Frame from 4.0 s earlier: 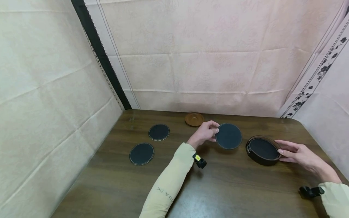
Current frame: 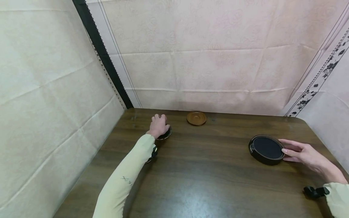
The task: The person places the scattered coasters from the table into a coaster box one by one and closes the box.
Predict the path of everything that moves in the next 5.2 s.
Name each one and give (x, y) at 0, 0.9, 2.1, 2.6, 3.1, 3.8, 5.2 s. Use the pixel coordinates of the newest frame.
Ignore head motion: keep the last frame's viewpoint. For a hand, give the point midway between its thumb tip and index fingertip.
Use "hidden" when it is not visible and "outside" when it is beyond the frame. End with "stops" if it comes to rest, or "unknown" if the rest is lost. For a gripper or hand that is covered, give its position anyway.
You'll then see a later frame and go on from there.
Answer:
round black coaster: (164, 133) (163, 132) (174, 130) (192, 130) (208, 131) (230, 136) (268, 143)
left hand: (166, 123) (161, 125) (173, 120) (188, 121) (202, 123) (222, 128) (257, 136)

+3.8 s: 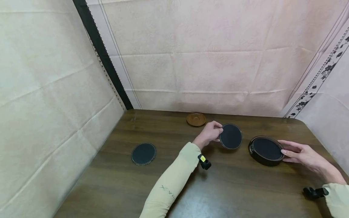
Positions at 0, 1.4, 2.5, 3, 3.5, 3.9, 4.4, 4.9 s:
round black coaster: (230, 137) (268, 144) (267, 147) stops
left hand: (222, 129) (257, 137) (242, 140) (224, 137) (204, 137) (184, 140) (155, 150) (149, 153)

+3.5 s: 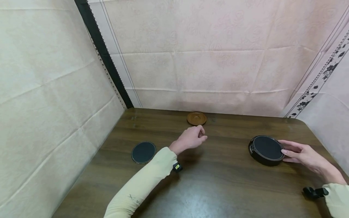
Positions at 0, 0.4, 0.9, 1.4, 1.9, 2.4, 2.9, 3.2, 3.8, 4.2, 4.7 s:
round black coaster: (144, 153) (144, 153) (146, 155) (146, 153) (145, 153) (144, 151) (153, 138) (162, 132) (177, 123) (194, 119) (208, 120)
left hand: (204, 136) (184, 140) (156, 149) (150, 152) (146, 148) (145, 141) (150, 129) (156, 124) (169, 116) (185, 111) (199, 113)

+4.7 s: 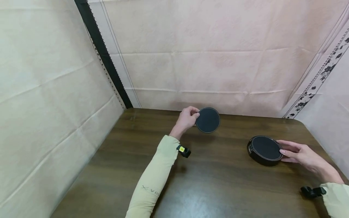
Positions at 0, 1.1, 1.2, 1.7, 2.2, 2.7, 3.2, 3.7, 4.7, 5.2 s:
round black coaster: (207, 120) (244, 135) (247, 137) (261, 147) (266, 148) stops
left hand: (198, 113) (233, 128) (237, 131) (248, 140) (252, 143) (252, 143) (243, 138) (214, 129) (190, 122) (191, 122)

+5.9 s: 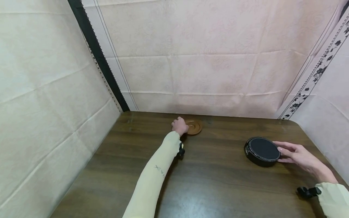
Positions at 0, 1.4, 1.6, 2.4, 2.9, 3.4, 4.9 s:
round brown wooden lid: (193, 127) (198, 130) (201, 129) (225, 127) (240, 132) (254, 141) (265, 148)
left hand: (182, 124) (192, 120) (196, 119) (214, 120) (228, 126) (241, 133) (252, 143)

